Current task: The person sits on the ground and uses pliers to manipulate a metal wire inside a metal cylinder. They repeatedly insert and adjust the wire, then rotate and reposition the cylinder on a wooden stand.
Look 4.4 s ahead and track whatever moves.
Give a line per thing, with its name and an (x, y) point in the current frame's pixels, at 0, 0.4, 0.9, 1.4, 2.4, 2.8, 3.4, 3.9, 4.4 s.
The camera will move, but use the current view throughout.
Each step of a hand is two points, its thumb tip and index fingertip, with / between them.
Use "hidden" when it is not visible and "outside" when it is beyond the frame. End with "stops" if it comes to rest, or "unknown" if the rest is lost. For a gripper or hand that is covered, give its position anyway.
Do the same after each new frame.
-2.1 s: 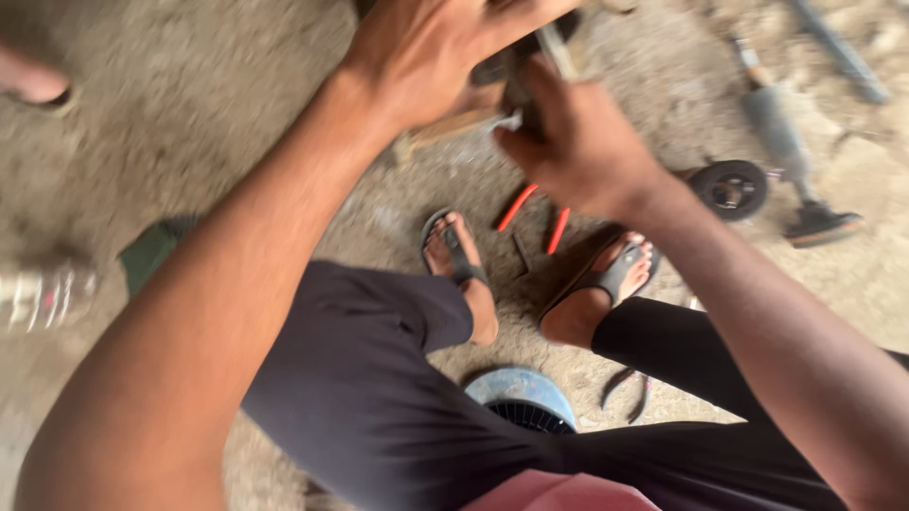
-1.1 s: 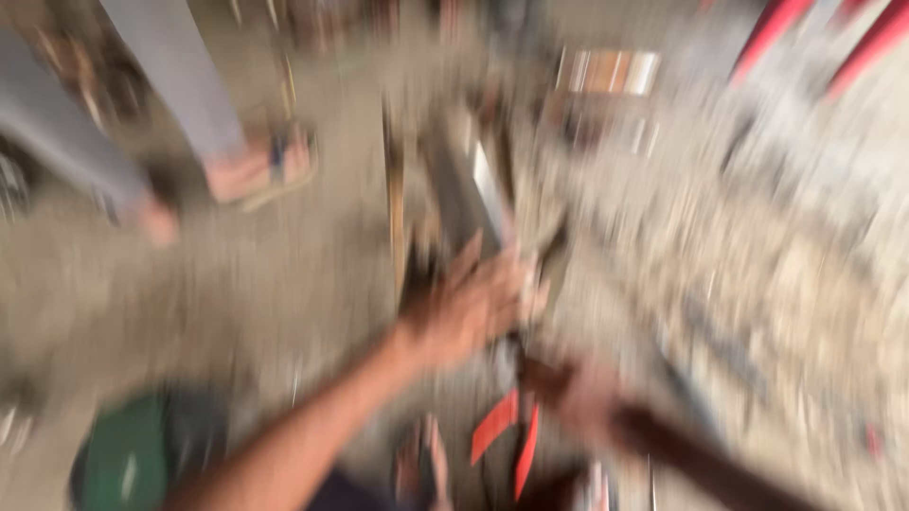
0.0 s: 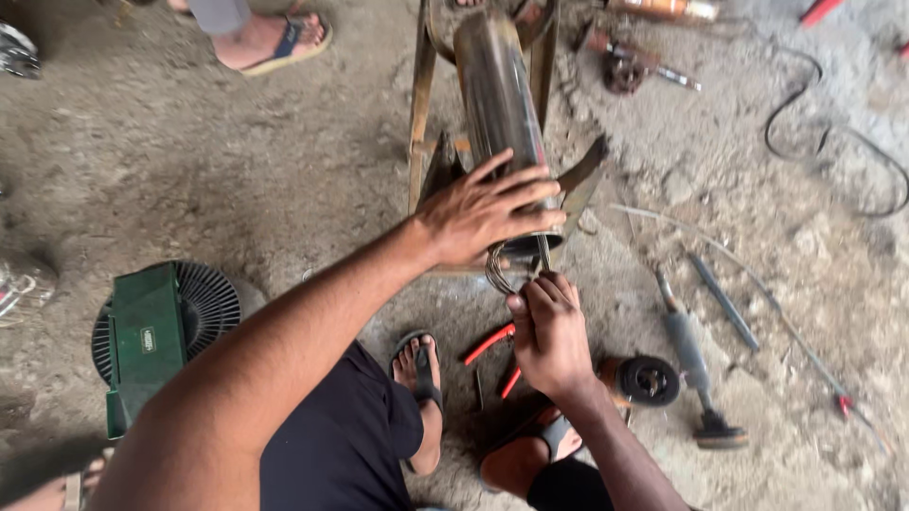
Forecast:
steel cylinder motor casing: (504, 128) (509, 135) (514, 150) (516, 210) (511, 206) (510, 149) (503, 116) (500, 105) (505, 94)
rusty cradle stand: (490, 163) (490, 163) (490, 163) (490, 163) (490, 163) (490, 163) (482, 151) (482, 147) (491, 145)
looped wire bundle: (518, 273) (507, 287) (507, 284) (546, 259) (547, 287) (543, 303) (493, 243) stops
left hand: (487, 222)/(563, 212) (491, 239)/(568, 215) (489, 224)/(572, 201) (475, 265)/(541, 209) (466, 271)/(543, 205) (484, 282)/(551, 200) (504, 273)/(531, 154) (500, 257)/(527, 158) (497, 218)/(519, 132)
right hand: (515, 300)/(523, 303) (504, 325)/(515, 315) (491, 273)/(503, 269) (501, 254)/(483, 263) (477, 287)/(485, 289) (549, 260)/(556, 253) (602, 135)/(624, 118) (600, 134)/(599, 131) (616, 122)/(596, 135)

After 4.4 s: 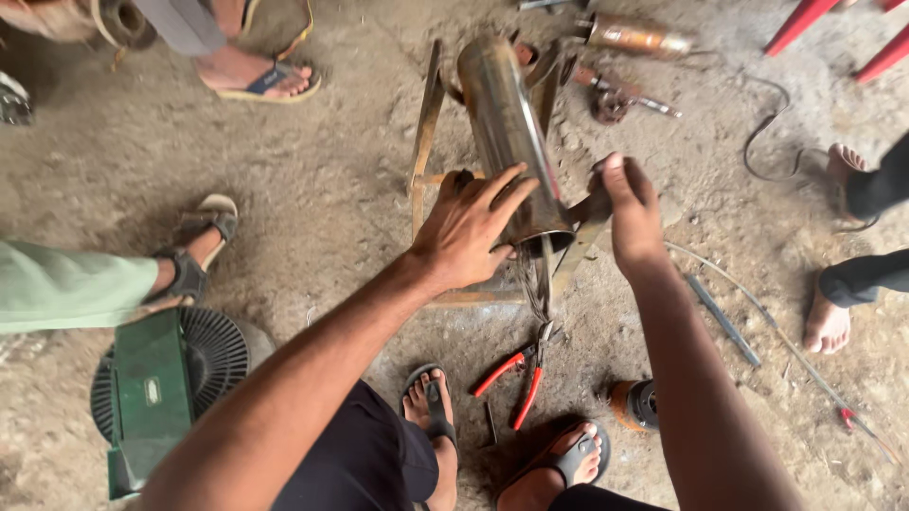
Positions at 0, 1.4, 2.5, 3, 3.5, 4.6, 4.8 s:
steel cylinder motor casing: (511, 139) (485, 156) (480, 194) (524, 165) (520, 140) (466, 151) (493, 189)
rusty cradle stand: (497, 185) (479, 198) (495, 238) (527, 222) (538, 193) (471, 207) (484, 240)
looped wire bundle: (537, 281) (479, 291) (450, 310) (425, 227) (377, 180) (283, 116) (349, 91)
left hand: (508, 256)/(527, 175) (438, 140)/(440, 146) (433, 153)/(429, 160) (472, 86)/(471, 91) (500, 131)/(464, 84) (388, 136)/(375, 107) (410, 145)/(401, 109)
right hand: (617, 163)/(598, 173) (588, 193)/(555, 209) (545, 114)/(542, 125) (619, 127)/(612, 139) (584, 130)/(582, 137) (540, 182)/(537, 172) (556, 240)/(549, 233)

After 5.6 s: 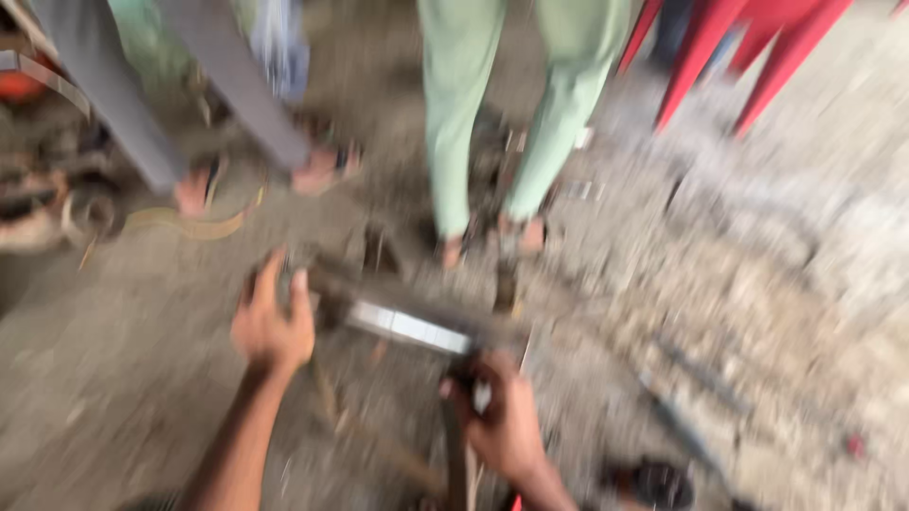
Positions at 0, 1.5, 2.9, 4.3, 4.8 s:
steel cylinder motor casing: (415, 321) (460, 283) (432, 276) (440, 284) (439, 288)
rusty cradle stand: (412, 383) (460, 320) (453, 336) (458, 343) (454, 349)
looped wire bundle: hidden (410, 190) (403, 328) (438, 343) (427, 336)
left hand: (301, 278)/(277, 252) (350, 178)/(365, 184) (381, 267)/(364, 263) (403, 281)/(399, 276) (413, 294)/(406, 281)
right hand: (452, 376)/(465, 371) (524, 254)/(523, 275) (476, 393)/(465, 346) (458, 408)/(472, 346) (474, 397)/(467, 341)

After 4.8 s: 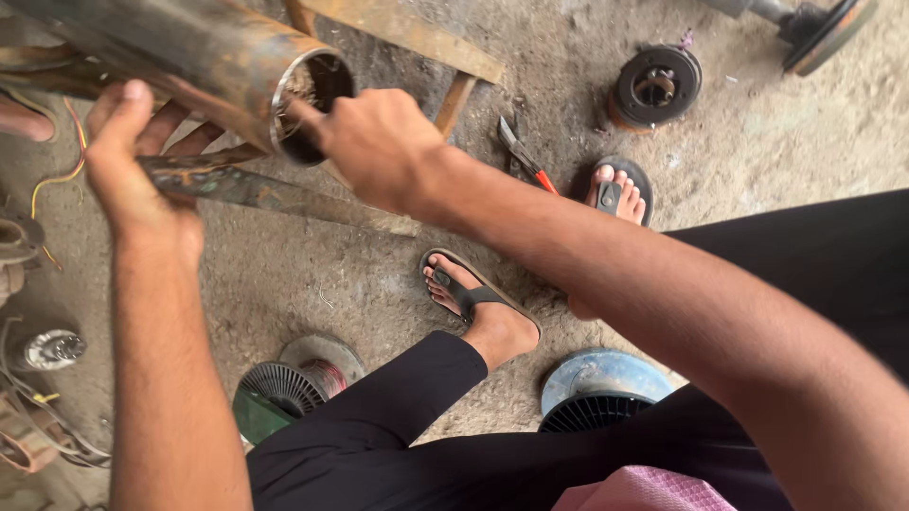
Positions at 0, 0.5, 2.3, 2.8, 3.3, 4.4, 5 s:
steel cylinder motor casing: (163, 50) (129, 38) (206, 14) outside outside outside outside
rusty cradle stand: (291, 106) (303, 89) (285, 19) (286, 19) (287, 19) (288, 51) (267, 52)
looped wire bundle: (295, 99) (222, 106) outside stops
left hand: (134, 95)/(134, 76) (112, 97)/(124, 77) (211, 55)/(235, 47) unknown
right hand: (358, 144)/(292, 85) (315, 143)/(270, 89) (286, 3)/(291, 32) unknown

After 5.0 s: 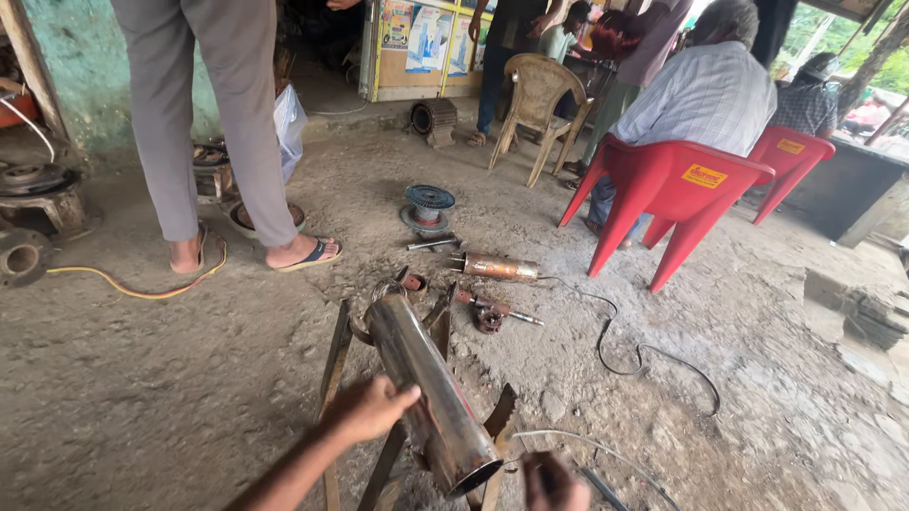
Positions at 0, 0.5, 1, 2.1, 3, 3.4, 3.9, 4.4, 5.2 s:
steel cylinder motor casing: (430, 390) (433, 392) (423, 406) (455, 389) (419, 387) (424, 384) (422, 403) (434, 411) (419, 413)
rusty cradle stand: (412, 426) (410, 439) (398, 441) (415, 435) (406, 443) (412, 441) (409, 473) (424, 476) (421, 468)
looped wire bundle: (386, 288) (386, 288) (373, 299) (369, 307) (303, 335) (305, 341) (290, 377) (291, 399) (267, 445)
left hand: (417, 388)/(392, 406) (375, 295)/(354, 290) (355, 310)/(338, 319) (379, 317)/(358, 339) (306, 359)/(314, 391) (330, 348)/(339, 373) (317, 387)/(325, 429) (338, 407)/(341, 448) (341, 460)/(364, 479)
right hand: (530, 455)/(528, 457) (488, 366)/(493, 366) (478, 366)/(487, 375) (422, 432)/(443, 409) (460, 388)/(473, 386) (469, 379)/(475, 380) (468, 397)/(476, 394) (492, 407)/(491, 402) (509, 380)/(502, 389)

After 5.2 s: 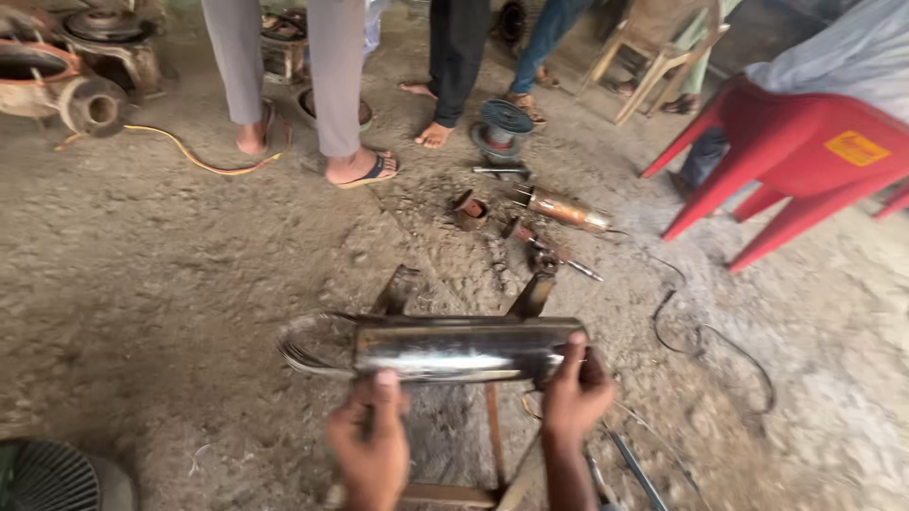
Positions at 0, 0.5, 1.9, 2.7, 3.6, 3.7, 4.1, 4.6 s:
steel cylinder motor casing: (469, 349) (491, 322) (467, 348) (498, 342) (454, 348) (461, 348) (485, 337) (491, 312)
rusty cradle stand: (462, 405) (479, 379) (480, 383) (499, 370) (427, 381) (431, 374) (455, 365) (454, 337)
looped wire bundle: (313, 345) (364, 342) hidden hidden outside outside (519, 504) (507, 464)
left hand: (384, 378)/(403, 401) (482, 362)/(474, 379) (433, 305)/(403, 313) (498, 312)/(461, 334) (433, 354)/(428, 397) (439, 353)/(438, 390) (481, 350)/(475, 379) (482, 314)/(477, 337)
right hand: (573, 338)/(560, 344) (588, 288)/(580, 300) (558, 318)/(565, 314) (594, 273)/(604, 270) (567, 387)/(542, 393) (580, 380)/(556, 385) (584, 343)/(568, 349) (600, 333)/(577, 336)

